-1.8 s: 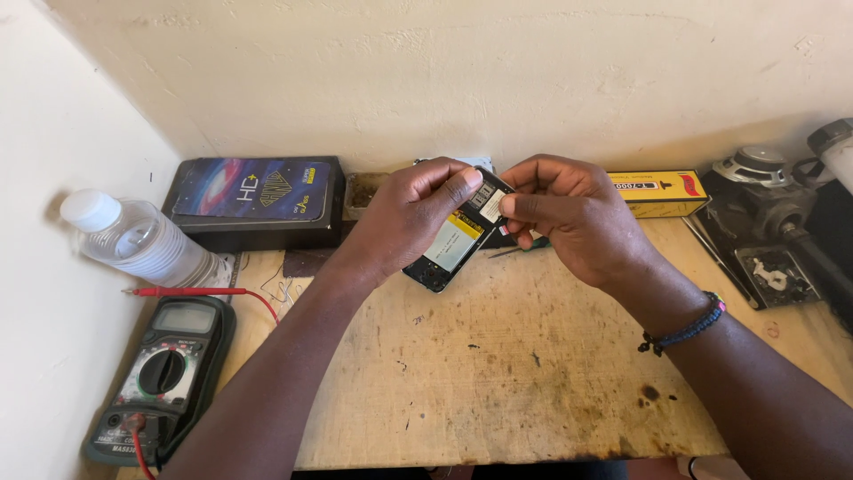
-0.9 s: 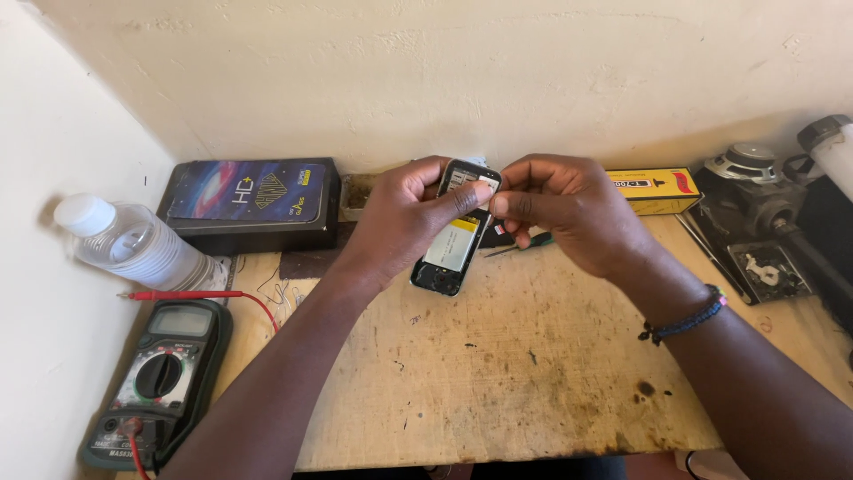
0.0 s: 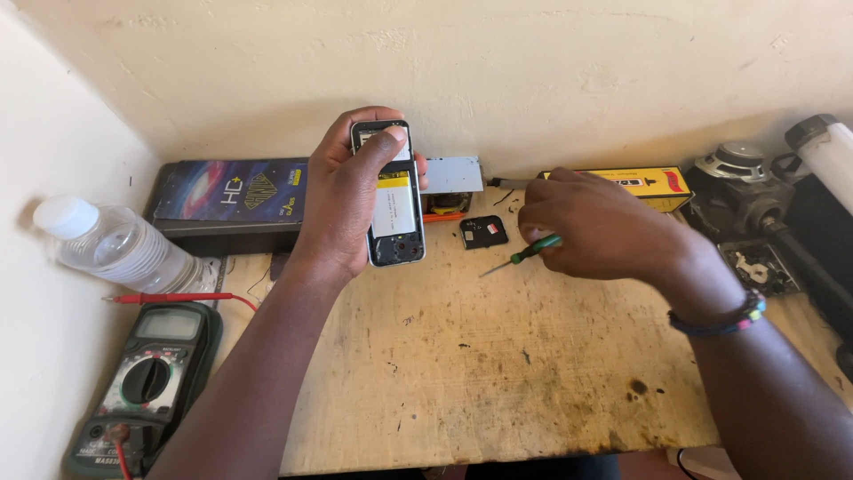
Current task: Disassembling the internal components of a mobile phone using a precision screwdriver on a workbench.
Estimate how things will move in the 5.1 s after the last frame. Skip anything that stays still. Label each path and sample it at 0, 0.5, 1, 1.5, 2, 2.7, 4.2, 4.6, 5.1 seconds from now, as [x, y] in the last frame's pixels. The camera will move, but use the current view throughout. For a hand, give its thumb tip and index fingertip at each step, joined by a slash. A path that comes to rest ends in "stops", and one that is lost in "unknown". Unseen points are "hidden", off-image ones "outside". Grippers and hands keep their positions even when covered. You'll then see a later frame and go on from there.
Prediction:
opened mobile phone: [389, 195] [399, 208] [418, 225] [426, 227] [429, 229] [436, 253] [455, 262] stops
green precision screwdriver: [536, 248] [551, 175] [532, 177] [528, 176] [527, 177] [540, 169] [551, 156] stops
left hand: [405, 135]/[401, 114] [405, 152]/[415, 139] [425, 170]/[440, 161] [438, 172]/[447, 162] [444, 174]/[452, 165] [463, 204]/[470, 202] [476, 219]/[486, 202] stops
right hand: [546, 255]/[538, 240] [551, 187]/[554, 161] [537, 159]/[545, 143] [532, 160]/[537, 139] [530, 161]/[536, 140] [547, 147]/[554, 137] [570, 135]/[579, 120] stops

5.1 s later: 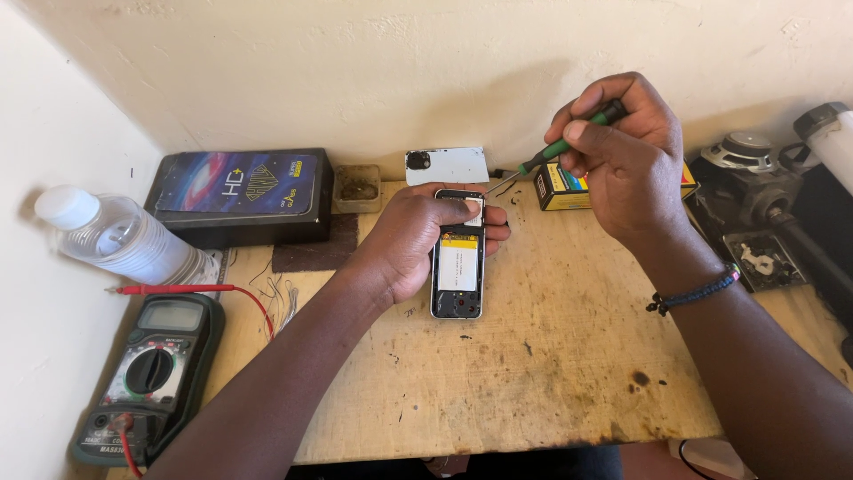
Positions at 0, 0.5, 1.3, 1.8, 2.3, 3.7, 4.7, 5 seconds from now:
opened mobile phone: [458, 256] [458, 256] [457, 256] [456, 261] [449, 280] [444, 281] stops
green precision screwdriver: [552, 151] [552, 151] [550, 153] [538, 171] [526, 199] stops
left hand: [480, 209]/[490, 196] [478, 210]/[488, 197] [478, 207]/[487, 195] [476, 219]/[480, 211] [478, 237]/[490, 236] [474, 178]/[486, 236] [464, 167]/[488, 239] [465, 168]/[489, 240]
right hand: [573, 130]/[581, 113] [572, 132]/[582, 117] [569, 136]/[579, 119] [541, 153]/[551, 145] [524, 184]/[521, 185] [529, 203]/[504, 175] [519, 201]/[503, 173] [508, 195]/[507, 173]

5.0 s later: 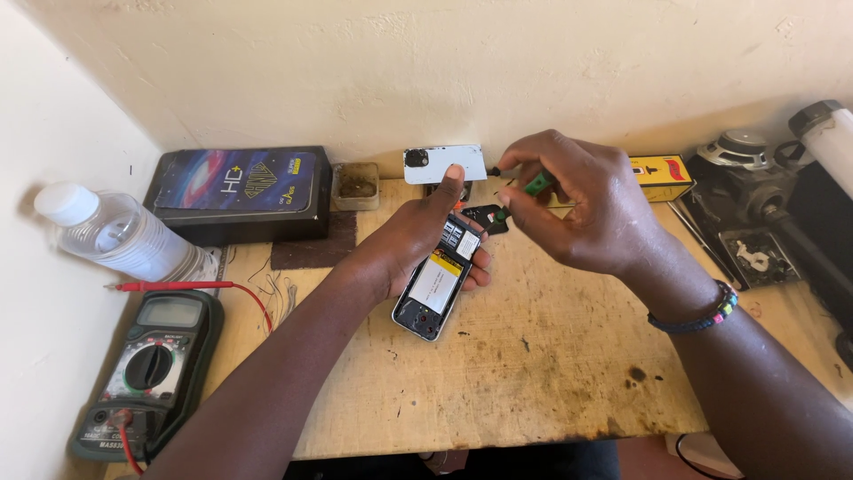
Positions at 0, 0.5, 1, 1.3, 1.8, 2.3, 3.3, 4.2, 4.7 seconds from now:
opened mobile phone: [439, 277] [438, 277] [438, 278] [437, 276] [422, 268] [420, 268] [419, 268] [428, 268] [428, 268]
green precision screwdriver: [521, 197] [520, 198] [521, 199] [520, 195] [533, 174] [512, 185] [521, 177] [514, 165] [513, 168]
left hand: [462, 164]/[486, 237] [462, 164]/[486, 237] [462, 163]/[485, 237] [461, 163]/[485, 237] [452, 164]/[468, 227] [451, 171]/[466, 223] [433, 144]/[469, 224] [426, 139]/[484, 224] [428, 142]/[485, 225]
right hand: [505, 191]/[504, 170] [517, 200]/[503, 185] [503, 186]/[512, 179] [506, 192]/[508, 177] [520, 159]/[527, 155] [501, 173]/[501, 165] [514, 159]/[520, 147] [519, 160]/[535, 149] [515, 163]/[532, 153]

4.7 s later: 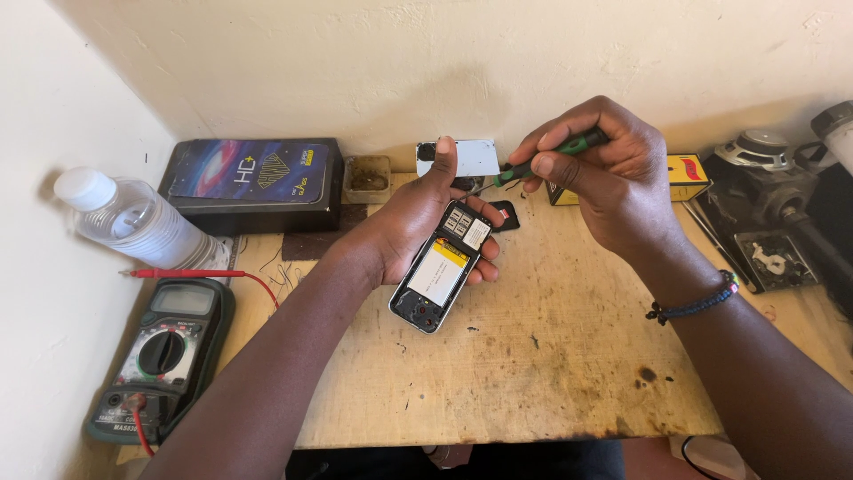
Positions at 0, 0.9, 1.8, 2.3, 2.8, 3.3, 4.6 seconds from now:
green precision screwdriver: [532, 165] [516, 196] [518, 197] [517, 192] [519, 194] [517, 192] [527, 181]
left hand: [445, 137]/[499, 223] [450, 141]/[493, 235] stops
right hand: [534, 161]/[551, 150] [503, 196]/[511, 188] [518, 192]/[506, 181] [508, 207]/[502, 162] [499, 189]/[510, 165] [513, 196]/[505, 161] [514, 173]/[531, 152]

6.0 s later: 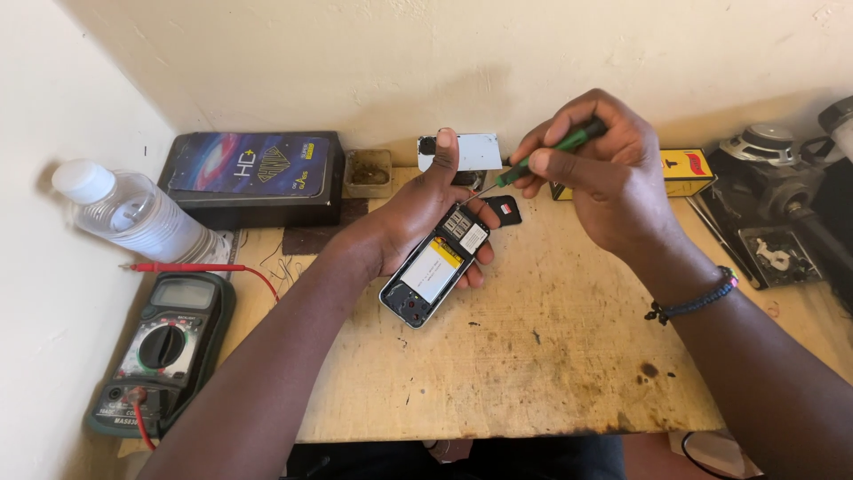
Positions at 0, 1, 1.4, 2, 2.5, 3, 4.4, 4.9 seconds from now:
opened mobile phone: [435, 265] [435, 267] [434, 267] [433, 267] [432, 265] [435, 249] [434, 245] [436, 251]
green precision screwdriver: [532, 163] [518, 179] [517, 179] [514, 182] [526, 168] [563, 140] [560, 143] [560, 152]
left hand: [445, 131]/[491, 227] [447, 132]/[494, 235] [445, 133]/[494, 234] [447, 133]/[506, 216] [445, 131]/[491, 229] [481, 170]/[495, 191] [483, 180]/[480, 187] [447, 121]/[493, 205]
right hand: [534, 158]/[554, 144] [515, 185]/[531, 171] [513, 187]/[531, 171] [513, 174]/[524, 167] [531, 162]/[547, 153] [578, 130]/[600, 117] [566, 141]/[595, 121] [558, 155]/[591, 128]

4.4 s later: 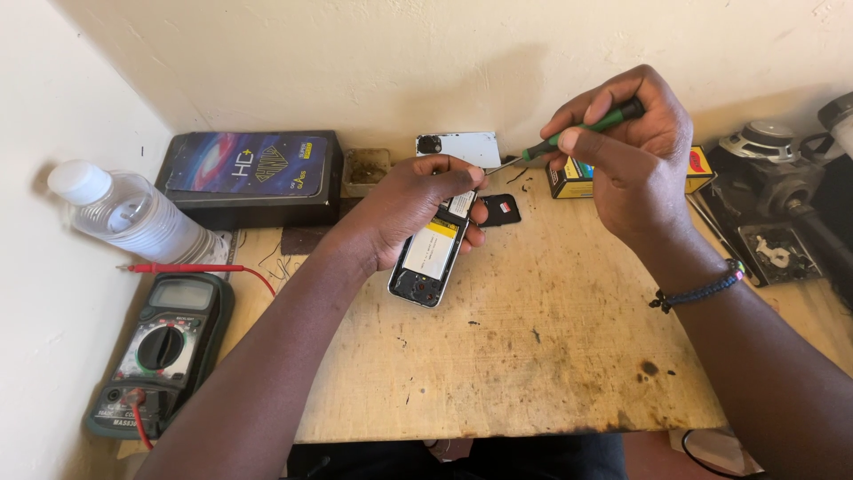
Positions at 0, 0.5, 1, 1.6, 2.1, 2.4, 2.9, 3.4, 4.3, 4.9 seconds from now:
opened mobile phone: [433, 244] [435, 251] [439, 257] [449, 258] [451, 253] [458, 250] [466, 291] [478, 296] [468, 287] [468, 287]
green precision screwdriver: [560, 141] [560, 150] [541, 187] [534, 193] [527, 193] [560, 154] [608, 135] [604, 139] [553, 176] [557, 183]
left hand: [483, 179]/[480, 186] [446, 119]/[493, 203] [435, 119]/[496, 204] [439, 126]/[499, 203] [427, 113]/[494, 193] [442, 117]/[497, 182] [516, 202]/[510, 223] [508, 311]/[522, 238] [483, 237]/[477, 235] [501, 251]/[493, 252]
right hand: [566, 139]/[595, 119] [558, 153]/[591, 126] [525, 189]/[554, 187] [516, 199]/[542, 197] [508, 196]/[522, 196] [554, 156]/[595, 134] [618, 140]/[646, 106] [608, 144]/[631, 112] [542, 181]/[565, 163] [542, 193]/[564, 177]

